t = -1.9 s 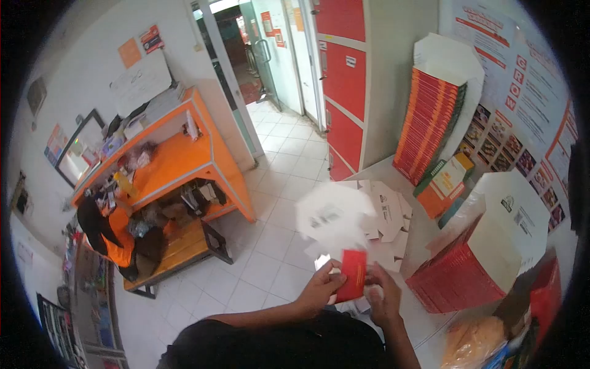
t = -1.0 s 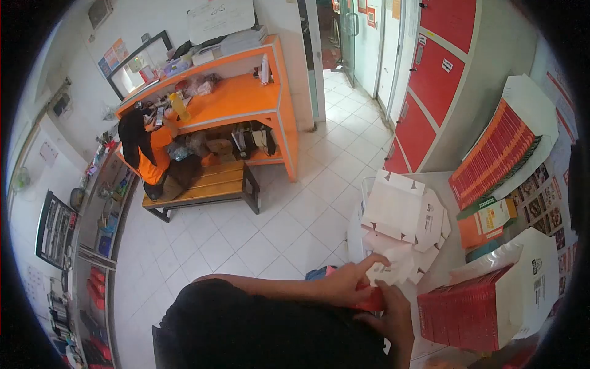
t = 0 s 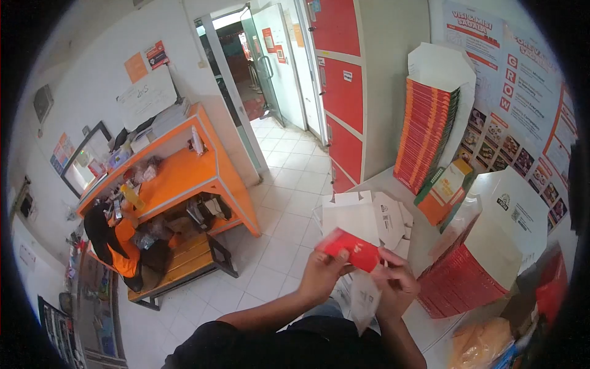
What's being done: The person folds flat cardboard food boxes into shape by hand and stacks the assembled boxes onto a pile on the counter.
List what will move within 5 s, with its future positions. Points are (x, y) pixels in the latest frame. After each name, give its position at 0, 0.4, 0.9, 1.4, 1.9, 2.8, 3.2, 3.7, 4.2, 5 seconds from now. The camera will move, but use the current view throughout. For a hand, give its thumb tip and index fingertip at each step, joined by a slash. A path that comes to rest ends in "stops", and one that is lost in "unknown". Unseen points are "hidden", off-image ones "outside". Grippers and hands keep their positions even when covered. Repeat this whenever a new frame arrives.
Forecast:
red and white cardboard food box: (355, 261) (349, 249) (334, 277) (346, 256) (535, 202) (501, 236) (495, 241) (497, 232) stops
red and white cardboard food box: (360, 217) (360, 217) (360, 217) (360, 217) (360, 217) (360, 217) (360, 217) (359, 219) (368, 215) (335, 225)
left hand: (344, 250)/(350, 243) (360, 259)/(364, 251) (332, 278)/(341, 261) (332, 290)/(338, 287) (469, 177)/(469, 148) (467, 236)/(484, 221) (446, 238)/(456, 218) (352, 246)/(358, 239) (363, 213)/(369, 217) (340, 250)/(350, 251)
right hand: (372, 273)/(382, 270) (358, 270)/(367, 258) (353, 282)/(363, 272) (375, 279)/(388, 264) (532, 236)/(549, 225) (524, 268)/(528, 257) (513, 261)/(514, 262) (539, 261)/(539, 267) (337, 259)/(347, 235) (355, 267)/(370, 245)

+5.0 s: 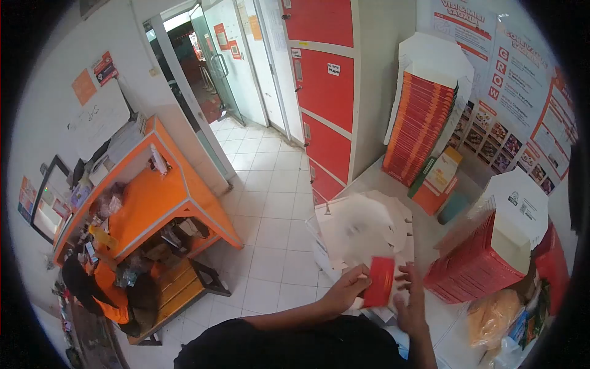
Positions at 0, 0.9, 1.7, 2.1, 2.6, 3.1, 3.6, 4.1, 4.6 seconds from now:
red and white cardboard food box: (369, 258) (389, 261) (392, 253) (363, 262) (377, 300) (366, 306) (533, 218) (520, 227) (511, 235)
left hand: (371, 279)/(381, 277) (350, 262)/(345, 243) (361, 260)/(367, 257) (366, 260)/(373, 257) (357, 305)/(365, 288) (370, 327)/(372, 320) (465, 299)/(480, 283) (489, 230)/(492, 219) (481, 240)/(504, 227)
right hand: (393, 294)/(403, 267) (427, 284)/(428, 268) (369, 286)/(381, 279) (374, 281)/(378, 279) (393, 293)/(400, 281) (390, 321)/(392, 314) (541, 237)/(552, 225) (525, 256)/(536, 239) (531, 247)/(532, 243)

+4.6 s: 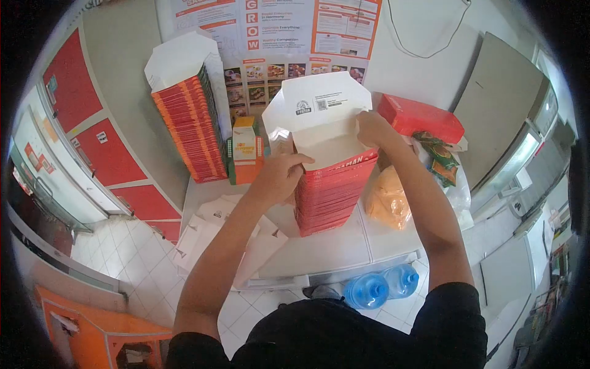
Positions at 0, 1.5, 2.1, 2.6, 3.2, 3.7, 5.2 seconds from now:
red and white cardboard food box: (205, 235) (218, 258) (221, 262) (247, 292) (223, 272) (207, 255) (223, 263)
left hand: (293, 172)/(308, 143) (232, 268)/(233, 257) (236, 274)/(231, 262) (248, 299)/(231, 283) (197, 291)/(181, 281) (204, 284)/(208, 270) (229, 272)/(230, 265)
right hand: (362, 129)/(361, 126) (238, 269)/(230, 247) (255, 280)/(244, 253) (273, 301)/(261, 288) (268, 276)/(263, 251) (235, 301)/(234, 294) (243, 279)/(244, 275)

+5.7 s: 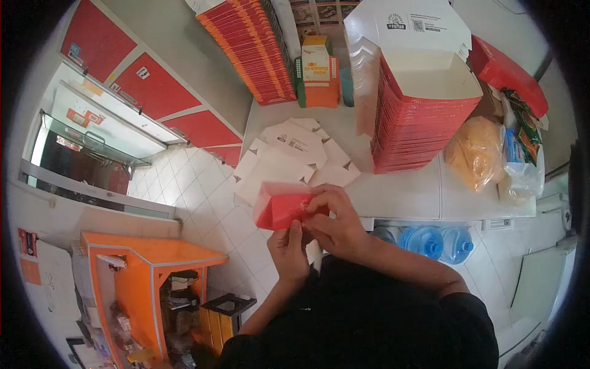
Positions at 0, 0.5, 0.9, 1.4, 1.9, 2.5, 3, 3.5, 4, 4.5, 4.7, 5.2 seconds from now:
red and white cardboard food box: (286, 210) (327, 237) (319, 252) (348, 74) (436, 45) (423, 61) (421, 63) (425, 58) stops
red and white cardboard food box: (278, 163) (278, 163) (278, 163) (278, 163) (278, 163) (278, 163) (278, 164) (286, 165) (292, 166) (285, 160) (288, 161) (262, 187)
left hand: (296, 223)/(301, 215) (315, 246)/(308, 241) (313, 255)/(309, 248) (346, 175)/(344, 152) (395, 80)/(385, 71) (388, 89)/(402, 54) (311, 198)/(300, 177) (272, 165)/(269, 164) (303, 181)/(305, 180) (298, 181)/(298, 174) (257, 163)/(259, 160) (265, 196)/(270, 183)
right hand: (307, 228)/(311, 222) (332, 227)/(329, 200) (328, 262)/(322, 253) (406, 38)/outside (458, 71)/(462, 45) (463, 61)/(458, 54) (460, 56)/(465, 42) (331, 223)/(333, 208) (300, 195)/(306, 174) (310, 193)/(305, 173) (315, 178)/(317, 160) (279, 222)/(269, 188)

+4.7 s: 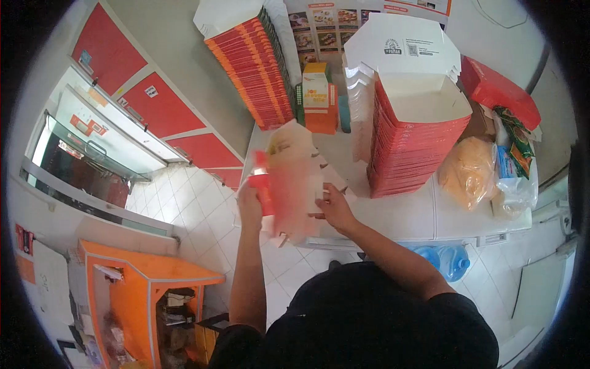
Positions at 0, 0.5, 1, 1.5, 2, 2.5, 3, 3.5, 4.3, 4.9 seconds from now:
red and white cardboard food box: (289, 186) (265, 210) (278, 221) (307, 271) (288, 220) (263, 242) (281, 242) (284, 232) (284, 237) (319, 258)
left hand: (259, 187)/(261, 184) (268, 219)/(273, 207) (281, 230)/(277, 213) (298, 272)/(280, 252) (260, 257)/(244, 238) (255, 242)/(258, 228) (284, 241)/(294, 239) (279, 238)/(283, 231) (291, 245)/(299, 240) (309, 268)/(302, 255)
right hand: (314, 202)/(316, 185) (281, 242)/(273, 211) (302, 234)/(292, 207) (313, 275)/(308, 256) (331, 214)/(330, 191) (289, 268)/(297, 253) (302, 249)/(305, 245) (305, 262)/(304, 259) (307, 254)/(309, 252) (331, 247)/(334, 230)

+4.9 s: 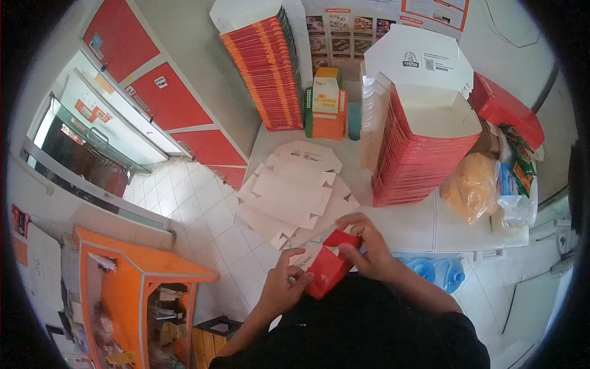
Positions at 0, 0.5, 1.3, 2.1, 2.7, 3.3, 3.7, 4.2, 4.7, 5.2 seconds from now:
red and white cardboard food box: (324, 264) (315, 269) (482, 121) (430, 94) (428, 103) (430, 109) (428, 106) stops
red and white cardboard food box: (292, 191) (292, 191) (292, 191) (292, 191) (292, 191) (288, 185) (287, 188) (342, 217) (327, 250) (362, 287)
left hand: (313, 273)/(305, 260) (320, 280)/(309, 264) (425, 201)/(381, 105) (397, 114)/(390, 98) (401, 140)/(394, 107) (316, 207)/(308, 192) (319, 196)/(310, 191) (332, 231)/(330, 217) (338, 262)/(341, 251) (352, 287)/(341, 269)
right hand: (337, 254)/(340, 237) (331, 274)/(335, 267) (463, 93)/(460, 83) (457, 103)/(460, 83) (453, 97)/(455, 96) (447, 97)/(459, 91) (442, 97)/(453, 86) (357, 293)/(350, 263) (342, 267)/(339, 241) (370, 286)/(359, 272)

